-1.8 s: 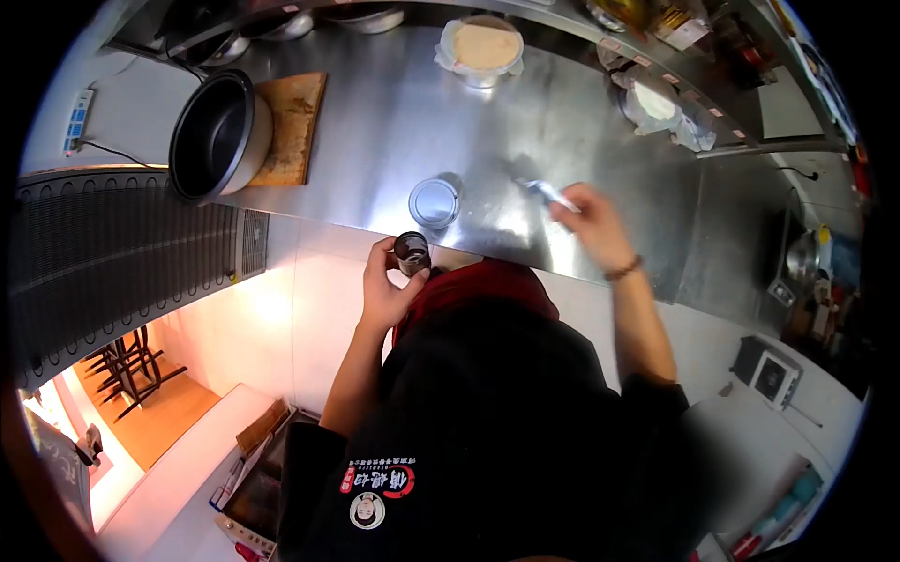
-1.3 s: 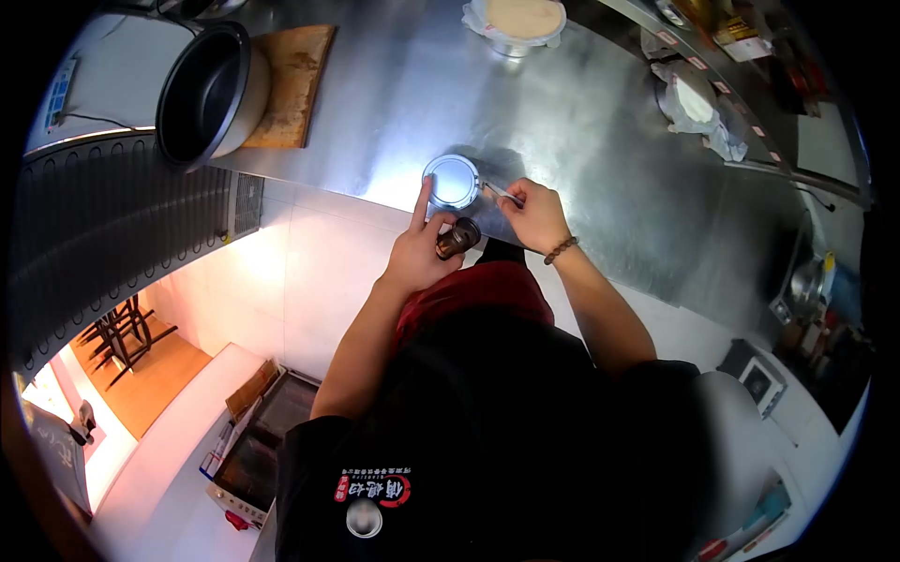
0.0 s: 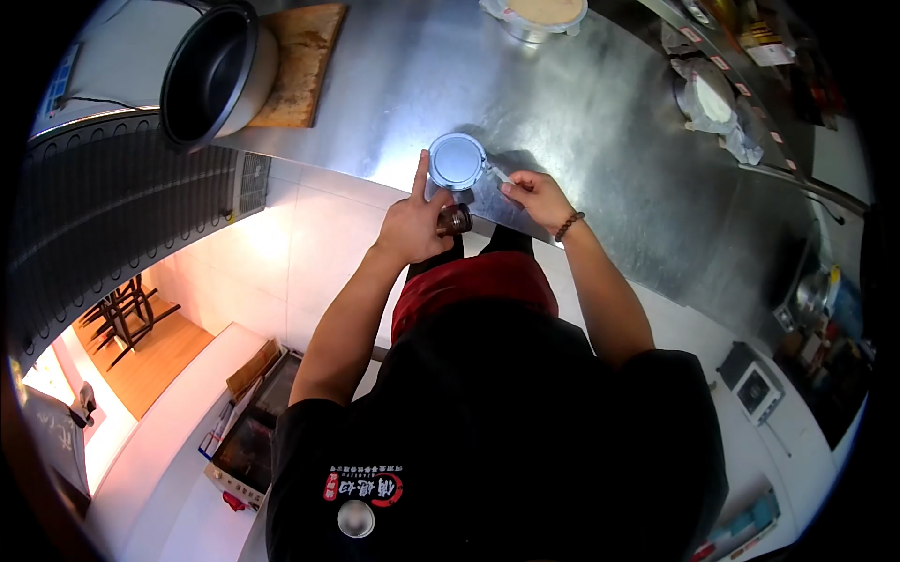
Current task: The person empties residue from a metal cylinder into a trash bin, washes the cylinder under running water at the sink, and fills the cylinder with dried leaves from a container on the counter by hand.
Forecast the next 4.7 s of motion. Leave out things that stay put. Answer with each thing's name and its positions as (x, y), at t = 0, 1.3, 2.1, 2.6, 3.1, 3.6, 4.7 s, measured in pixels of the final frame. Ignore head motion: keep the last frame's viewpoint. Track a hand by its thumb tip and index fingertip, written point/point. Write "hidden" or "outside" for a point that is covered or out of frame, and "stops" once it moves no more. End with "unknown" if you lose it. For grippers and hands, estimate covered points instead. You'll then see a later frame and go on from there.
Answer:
small metal cylinder with dark rim: (453, 219) (413, 280) (357, 314) (319, 303) (336, 289) (374, 282) (351, 203)
round silver tin lid: (457, 159) (457, 159) (456, 151) (456, 154) (542, 138) (524, 143) (509, 152)
left hand: (443, 238)/(449, 204) (425, 292)/(396, 269) (363, 318)/(351, 316) (327, 306)/(317, 302) (346, 296)/(329, 287) (389, 289)/(365, 276) (363, 219)/(339, 189)
right hand: (501, 188)/(504, 195) (595, 139)/(595, 119) (457, 160)/(483, 131) (456, 155)/(480, 139) (541, 138)/(554, 139) (518, 172)/(523, 150) (518, 166)/(522, 150)

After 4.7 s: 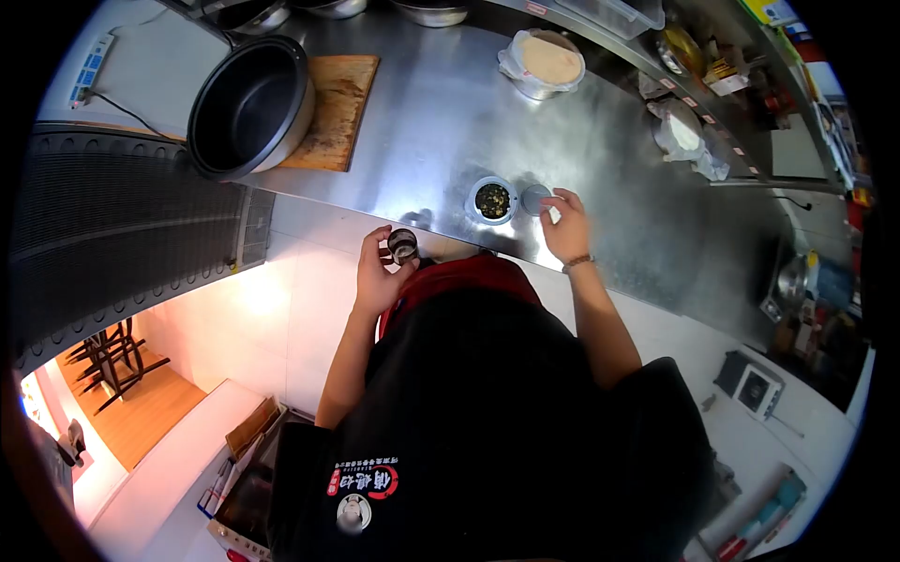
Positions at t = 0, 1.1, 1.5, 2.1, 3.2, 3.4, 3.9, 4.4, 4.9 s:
small metal cylinder with dark rim: (402, 247) (392, 261) (412, 251) (439, 228) (448, 220) (438, 226) (432, 230) (434, 233) (455, 228)
left hand: (414, 262)/(390, 234) (404, 274)/(382, 246) (421, 266)/(401, 234) (448, 244)/(428, 211) (454, 237)/(438, 204) (445, 241)/(429, 211) (438, 245)/(421, 216) (440, 249)/(422, 218) (456, 246)/(444, 214)
right hand: (543, 211)/(545, 197) (485, 212)/(483, 198) (487, 212)/(484, 199) (486, 204)/(484, 198) (477, 207)/(476, 200) (496, 206)/(497, 196) (491, 216)/(500, 197) (494, 209)/(498, 199) (490, 209)/(495, 199)

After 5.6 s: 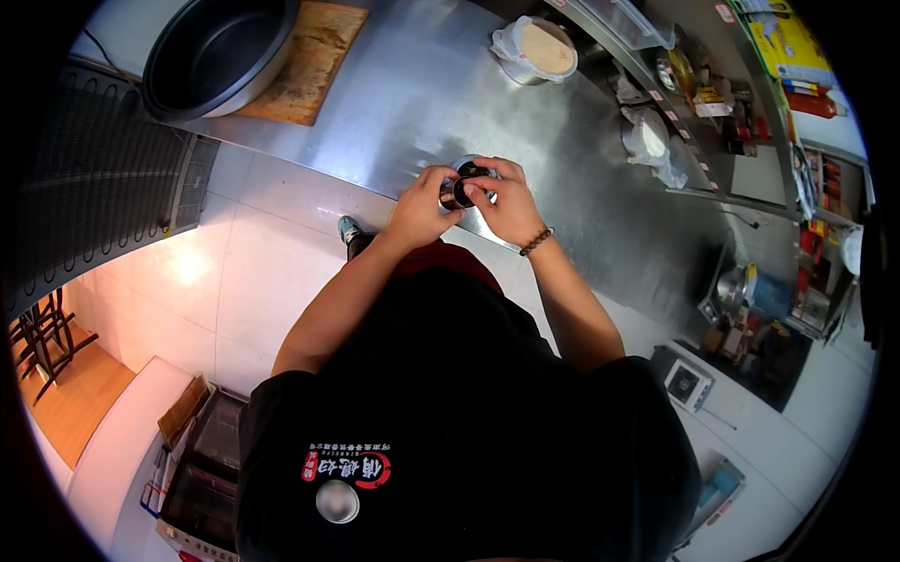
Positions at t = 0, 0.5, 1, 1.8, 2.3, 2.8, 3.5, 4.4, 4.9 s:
small metal cylinder with dark rim: (456, 194) (454, 192) (455, 194) (426, 201) (424, 202) (430, 205) (461, 196) stops
left hand: (460, 211)/(453, 174) (461, 210)/(453, 173) (458, 212)/(453, 176) (431, 220)/(417, 185) (428, 219)/(415, 185) (431, 222)/(421, 188) (459, 214)/(457, 180) stops

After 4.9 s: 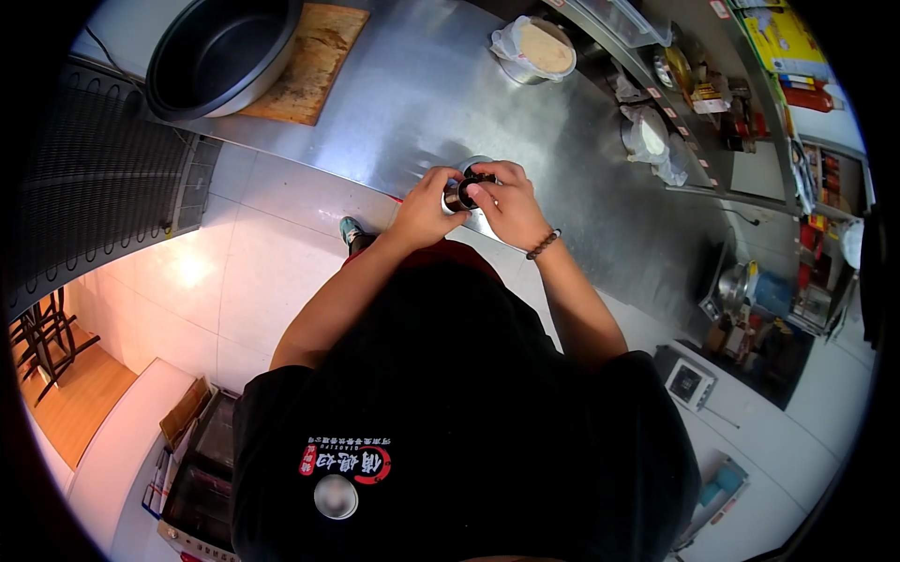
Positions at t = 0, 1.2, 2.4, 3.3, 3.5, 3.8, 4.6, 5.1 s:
small metal cylinder with dark rim: (458, 197) (438, 194) (473, 195) (477, 198) (474, 199) (475, 201) (451, 196) (438, 198)
left hand: (465, 213)/(458, 175) (444, 211)/(431, 176) (470, 211)/(469, 176) (482, 216)/(477, 178) (481, 217)/(476, 179) (480, 219)/(476, 181) (456, 214)/(445, 177) (444, 216)/(429, 180)
right hand: (472, 193)/(472, 190) (487, 192)/(496, 181) (499, 187)/(504, 181) (493, 194)/(492, 190) (492, 196)/(491, 192) (492, 195)/(494, 193) (499, 193)/(502, 184) (476, 196)/(479, 173)

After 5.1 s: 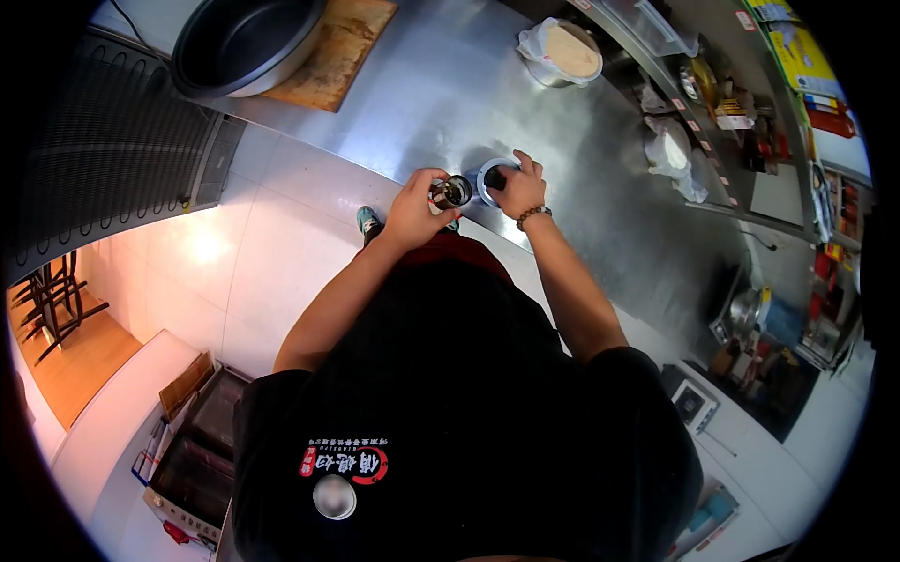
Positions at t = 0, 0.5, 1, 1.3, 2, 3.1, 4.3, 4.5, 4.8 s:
small metal cylinder with dark rim: (451, 192) (450, 190) (455, 186) (462, 186) (475, 187) (463, 182) (461, 188) stops
left hand: (456, 211)/(443, 174) (455, 208)/(442, 171) (458, 206)/(448, 171) (464, 204)/(456, 170) (479, 205)/(475, 169) (468, 201)/(460, 165) (464, 206)/(453, 169) stops
right hand: (491, 194)/(496, 172) (484, 187)/(485, 172) (485, 184)/(487, 174) (497, 185)/(505, 176) (486, 194)/(490, 181) (509, 181)/(513, 176) (501, 186)/(503, 177) stops

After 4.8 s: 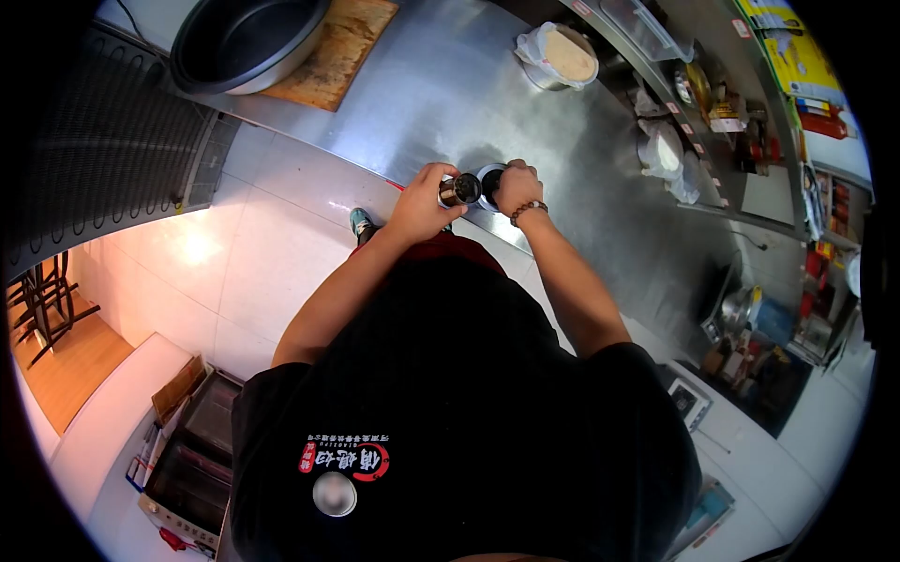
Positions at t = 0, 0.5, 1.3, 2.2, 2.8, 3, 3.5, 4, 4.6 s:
left hand: (462, 208)/(453, 173) (470, 212)/(465, 176) (477, 212)/(474, 174) (462, 213)/(453, 177) (462, 211)/(452, 176) (463, 211)/(453, 175) (463, 210)/(455, 177) (472, 215)/(469, 179) (480, 214)/(477, 177)
right hand: (501, 190)/(507, 180) (500, 189)/(506, 184) (487, 199)/(487, 191) (490, 199)/(496, 177) (490, 195)/(496, 181) (491, 194)/(495, 183) (500, 190)/(504, 182) (498, 187)/(502, 182) (489, 199)/(487, 190)

